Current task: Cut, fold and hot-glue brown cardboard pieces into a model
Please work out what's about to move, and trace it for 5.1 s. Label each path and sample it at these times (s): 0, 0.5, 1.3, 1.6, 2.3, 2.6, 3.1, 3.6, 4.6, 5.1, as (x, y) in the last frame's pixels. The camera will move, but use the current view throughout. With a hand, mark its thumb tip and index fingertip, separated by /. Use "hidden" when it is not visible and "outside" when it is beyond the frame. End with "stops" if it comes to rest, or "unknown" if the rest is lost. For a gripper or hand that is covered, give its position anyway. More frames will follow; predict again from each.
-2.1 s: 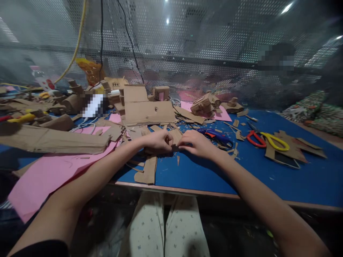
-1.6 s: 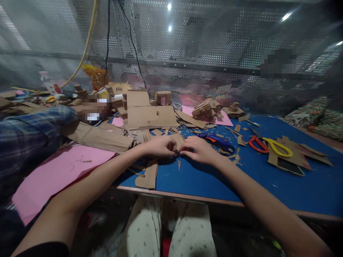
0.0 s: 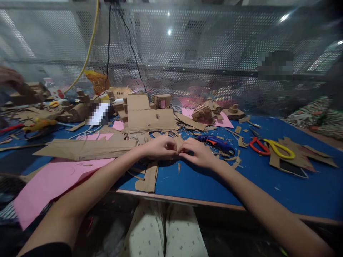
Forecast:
corrugated cardboard panel: (178, 143) (180, 146) (178, 144) (178, 144) (178, 144) (178, 144) (178, 144) (178, 144) (178, 153) (178, 150)
blue hot glue gun: (220, 146) (220, 146) (220, 146) (220, 146) (220, 146) (220, 146) (220, 146) (220, 146) (220, 146) (204, 140)
left hand: (178, 156)/(174, 156) (176, 153)/(174, 155) (177, 158)/(171, 157) (176, 159)/(171, 158) (176, 158)/(170, 157) (176, 158)/(170, 157) (177, 158)/(170, 156) (176, 158)/(170, 157) (175, 140)/(170, 142) (167, 141)/(161, 135)
right hand: (179, 155)/(180, 156) (189, 138)/(187, 142) (184, 152)/(185, 154) (186, 154)/(183, 155) (186, 153)/(185, 154) (186, 152)/(185, 154) (186, 153)/(184, 155) (190, 152)/(184, 154) (205, 130)/(208, 135) (205, 138)/(219, 146)

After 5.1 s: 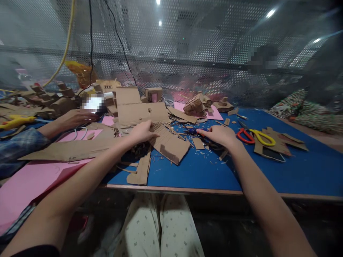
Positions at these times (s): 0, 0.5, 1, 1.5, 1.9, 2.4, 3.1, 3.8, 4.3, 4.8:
corrugated cardboard panel: (170, 143) (164, 136) (165, 132) (161, 126) (160, 126) (160, 130) (162, 131) (167, 130) (169, 134) (164, 138)
blue hot glue gun: (195, 132) (201, 121) (193, 120) (191, 121) (191, 124) (194, 121) (190, 124) (189, 122) (188, 123) (184, 124)
left hand: (159, 135)/(153, 129) (157, 120)/(155, 118) (157, 132)/(160, 124) (152, 115)/(152, 113) (151, 114)/(152, 112) (152, 119)/(152, 114) (155, 123)/(151, 115) (158, 125)/(152, 117) (161, 127)/(155, 120) (159, 123)/(159, 120)
right hand: (196, 130)/(209, 137) (199, 126)/(208, 123) (193, 128)/(198, 123) (192, 131)/(196, 125) (193, 132)/(195, 124) (194, 126)/(199, 127) (187, 132)/(192, 124) (187, 130)/(190, 123) (186, 132)/(189, 124) (183, 130)/(187, 133)

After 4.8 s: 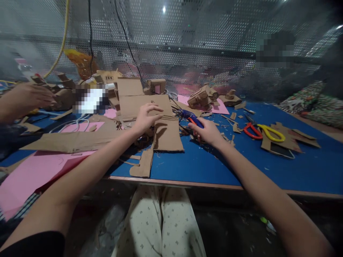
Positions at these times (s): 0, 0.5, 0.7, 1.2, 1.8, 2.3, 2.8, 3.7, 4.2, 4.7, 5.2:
corrugated cardboard panel: (167, 131) (167, 134) (167, 134) (167, 134) (168, 133) (167, 132) (168, 135) (167, 130) (167, 132) (163, 123) (162, 123)
blue hot glue gun: (189, 116) (184, 118) (184, 119) (183, 120) (188, 117) (188, 117) (182, 120) (192, 116) (188, 120) (191, 123) (190, 123)
left hand: (162, 116)/(162, 112) (174, 123)/(172, 122) (173, 121)/(171, 122) (171, 121)/(170, 123) (169, 122)/(168, 123) (162, 118)/(159, 120) (174, 124)/(173, 124) (152, 116)/(151, 117) (160, 123)/(155, 121) (154, 110)/(154, 105) (155, 109)/(154, 104)
right hand: (188, 123)/(191, 126) (182, 126)/(186, 126) (181, 127)/(186, 127) (181, 128)/(186, 128) (187, 123)/(192, 126) (186, 123)/(191, 127) (181, 128)/(184, 129) (189, 124)/(193, 119) (186, 130)/(192, 119) (193, 131)/(194, 119) (193, 131)/(193, 123)

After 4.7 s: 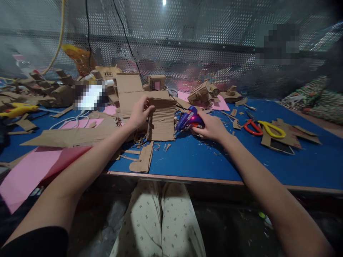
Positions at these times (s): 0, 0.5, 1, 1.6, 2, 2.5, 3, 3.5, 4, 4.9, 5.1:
blue hot glue gun: (190, 119) (190, 120) (189, 121) (190, 120) (190, 120) (189, 120) (190, 119) (190, 117) (193, 112) (192, 116) (192, 116)
right hand: (193, 127)/(194, 116) (193, 127)/(193, 119) (194, 127)/(194, 122) (194, 126)/(194, 120) (195, 125)/(194, 119) (194, 125)/(194, 120) (194, 124)/(194, 118) (194, 123)/(195, 115) (194, 123)/(200, 110) (197, 123)/(196, 112) (197, 123)/(196, 112)

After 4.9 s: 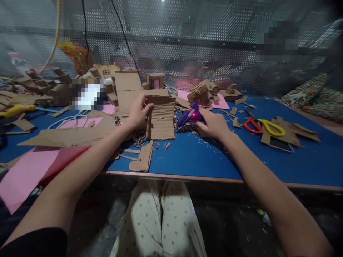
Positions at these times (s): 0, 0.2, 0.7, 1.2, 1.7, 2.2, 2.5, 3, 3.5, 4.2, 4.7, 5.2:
blue hot glue gun: (191, 115) (191, 115) (191, 114) (192, 111) (193, 111) (193, 110) (195, 108) (197, 106) (195, 108) stops
right hand: (196, 121)/(195, 110) (196, 121)/(195, 110) (197, 120)/(196, 109) (197, 118)/(197, 108) (198, 118)/(198, 109) (198, 117)/(200, 110) (199, 116)/(202, 108) (196, 118)/(205, 104) (200, 117)/(203, 109) stops

